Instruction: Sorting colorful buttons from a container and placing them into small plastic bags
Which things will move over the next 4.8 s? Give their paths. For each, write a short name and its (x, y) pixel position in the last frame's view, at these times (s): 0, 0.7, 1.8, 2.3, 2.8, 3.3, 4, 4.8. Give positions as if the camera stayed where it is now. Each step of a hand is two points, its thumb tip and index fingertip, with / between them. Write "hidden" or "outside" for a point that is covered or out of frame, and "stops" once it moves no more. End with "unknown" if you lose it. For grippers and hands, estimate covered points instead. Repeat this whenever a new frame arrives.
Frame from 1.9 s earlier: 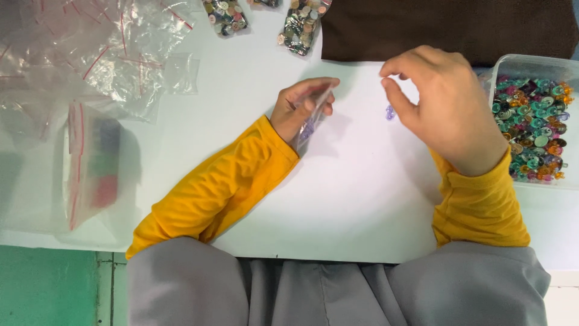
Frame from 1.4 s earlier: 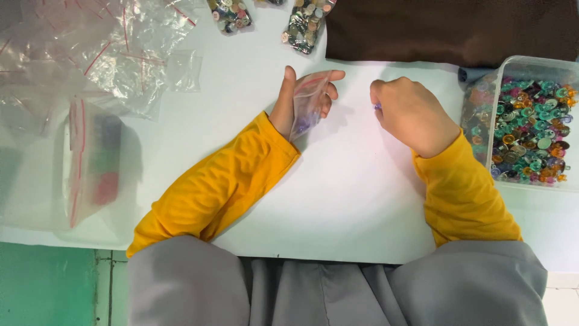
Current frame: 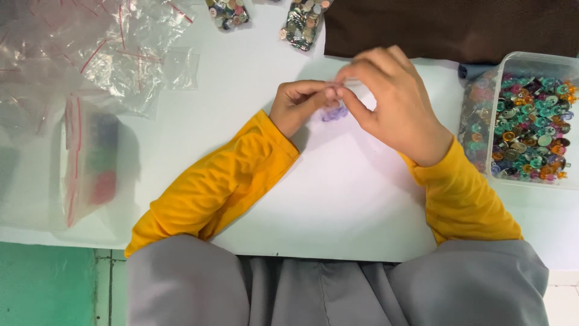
small clear zip bag with purple buttons: (333, 102) (325, 94) (325, 105) (324, 105) (323, 99) (338, 60) (331, 59) (348, 58)
left hand: (333, 94)/(340, 88) (314, 69)/(307, 78) (326, 81)/(321, 83) (323, 78)/(313, 87) (320, 73)/(318, 76) (321, 80)/(316, 50) (327, 82)/(318, 81) (327, 89)/(328, 77)
right hand: (336, 85)/(341, 81) (344, 70)/(346, 78) (332, 81)/(340, 89) (334, 79)/(344, 86) (342, 72)/(352, 83) (341, 77)/(343, 80) (336, 81)/(333, 84) (336, 88)/(340, 71)

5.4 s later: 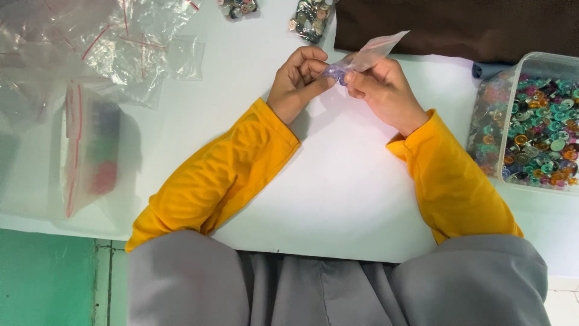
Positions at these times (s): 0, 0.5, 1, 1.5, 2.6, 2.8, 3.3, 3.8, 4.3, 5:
small clear zip bag with purple buttons: (362, 58) (360, 65) (371, 49) (362, 52) (349, 52) (346, 48) (355, 56) (353, 57) (346, 49) (343, 65)
left hand: (333, 80)/(325, 59) (334, 84)/(328, 62) (338, 78)/(338, 66) (330, 73)/(330, 75) (338, 85)/(340, 74) (342, 82)/(320, 88) (344, 89)/(335, 90) (344, 88)/(340, 70) (335, 74)/(331, 70) (330, 73)/(328, 73)
right hand: (347, 76)/(345, 70) (346, 80)/(347, 76) (354, 74)/(353, 63) (350, 74)/(353, 73) (350, 72)/(348, 71) (355, 67)/(355, 68) (347, 77)/(345, 73) (351, 73)/(349, 68) (335, 90)/(346, 70) (334, 90)/(338, 77)

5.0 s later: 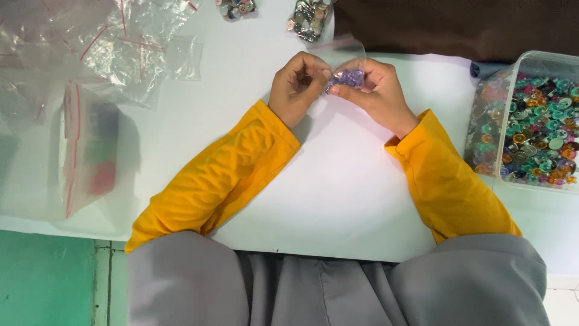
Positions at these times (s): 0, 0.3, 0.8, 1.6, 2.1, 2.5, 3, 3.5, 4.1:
small clear zip bag with purple buttons: (340, 65) (338, 63) (335, 69) (338, 59) (334, 69) (334, 60) (328, 58) (329, 69) (329, 57)
left hand: (328, 73)/(325, 73) (329, 73)/(328, 72) (329, 76)/(327, 71) (335, 86)/(335, 77) (339, 86)/(329, 82) (335, 80)/(330, 64) (332, 76)/(334, 67) (331, 78)/(331, 74) (320, 70)/(319, 71)
right hand: (331, 90)/(336, 77) (328, 90)/(345, 88) (343, 76)/(343, 76) (347, 72)/(341, 72) (342, 74)/(340, 73) (355, 66)/(349, 56) (345, 76)/(346, 64) (338, 82)/(338, 71) (346, 72)/(340, 59)

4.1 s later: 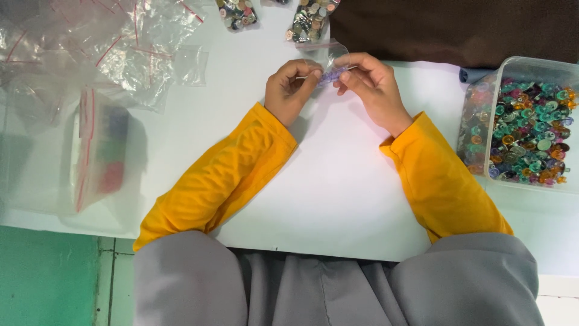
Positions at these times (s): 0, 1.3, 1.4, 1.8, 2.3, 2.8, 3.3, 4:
small clear zip bag with purple buttons: (326, 62) (3, 166) outside (47, 185) (69, 157) (78, 144) (91, 141) (97, 135)
left hand: (318, 74)/(316, 74) outside outside (47, 191)/(39, 181) (41, 166)/(64, 168) (66, 149)/(95, 154) (69, 142)/(87, 120) (103, 148)/(102, 125)
right hand: (341, 75)/(336, 64) (5, 153)/outside outside (34, 168)/(21, 178) (54, 138)/(49, 152) (73, 143)/(67, 153) (100, 148)/(63, 146) (93, 146)/(76, 153)

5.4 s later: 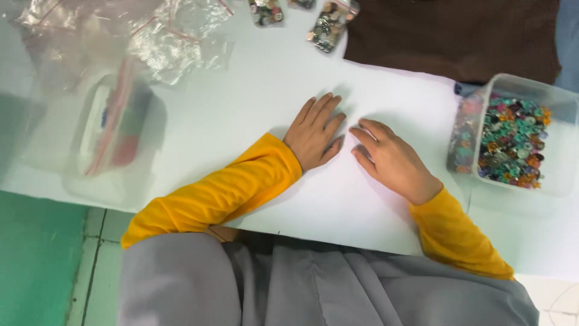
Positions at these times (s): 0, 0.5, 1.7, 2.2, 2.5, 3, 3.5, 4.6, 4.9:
left hand: (341, 139)/(343, 116) (499, 147)/(523, 117) (479, 139)/(491, 118) (481, 123)/(495, 118) (490, 118)/(499, 115) (507, 113)/(517, 108) (481, 140)/(475, 124) (528, 115)/(540, 109) (529, 116)/(537, 109)
right hand: (355, 151)/(351, 131) (512, 161)/(534, 115) outside/(522, 138) outside/(543, 120) outside/(533, 129) (485, 156)/(483, 144) (484, 154)/(482, 145) (556, 116)/(558, 107) (550, 117)/(553, 110)

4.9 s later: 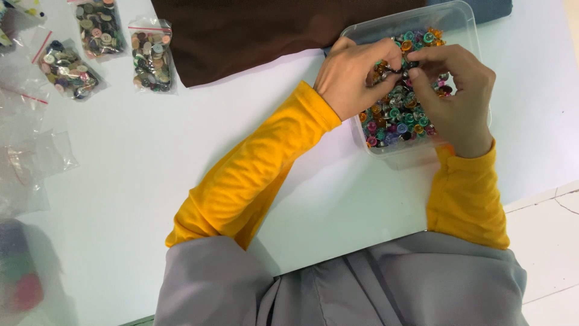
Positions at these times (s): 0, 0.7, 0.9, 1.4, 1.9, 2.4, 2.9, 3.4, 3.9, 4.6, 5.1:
round black button: (394, 70) (296, 104) (272, 112) (222, 130) (220, 129) (219, 130) (217, 130) (217, 130) (217, 130) hidden hidden
round black button: (413, 64) (324, 94) (302, 102) (252, 118) stops
round black button: hidden hidden hidden hidden hidden hidden hidden hidden hidden (234, 147) (140, 153)
round black button: hidden hidden hidden hidden hidden hidden hidden hidden hidden (317, 137) (171, 157)
left hand: (394, 74)/(393, 68) (248, 122)/(252, 115) (207, 132)/(213, 127) (222, 134)/(219, 124) (222, 135)/(220, 122) (230, 149)/(224, 134) (377, 76)/(393, 57) (369, 65)/(377, 65) (376, 75)/(384, 76) (238, 152)/(241, 148) (148, 154)/(146, 148)
right hand: (415, 66)/(413, 58) (286, 170)/(282, 176) (257, 146)/(252, 142) (247, 124)/(237, 114) (249, 128)/(241, 118) (259, 147)/(244, 129) (395, 68)/(397, 52) (396, 69)/(397, 61) (422, 52)/(425, 59) (315, 147)/(315, 151) (173, 153)/(163, 154)

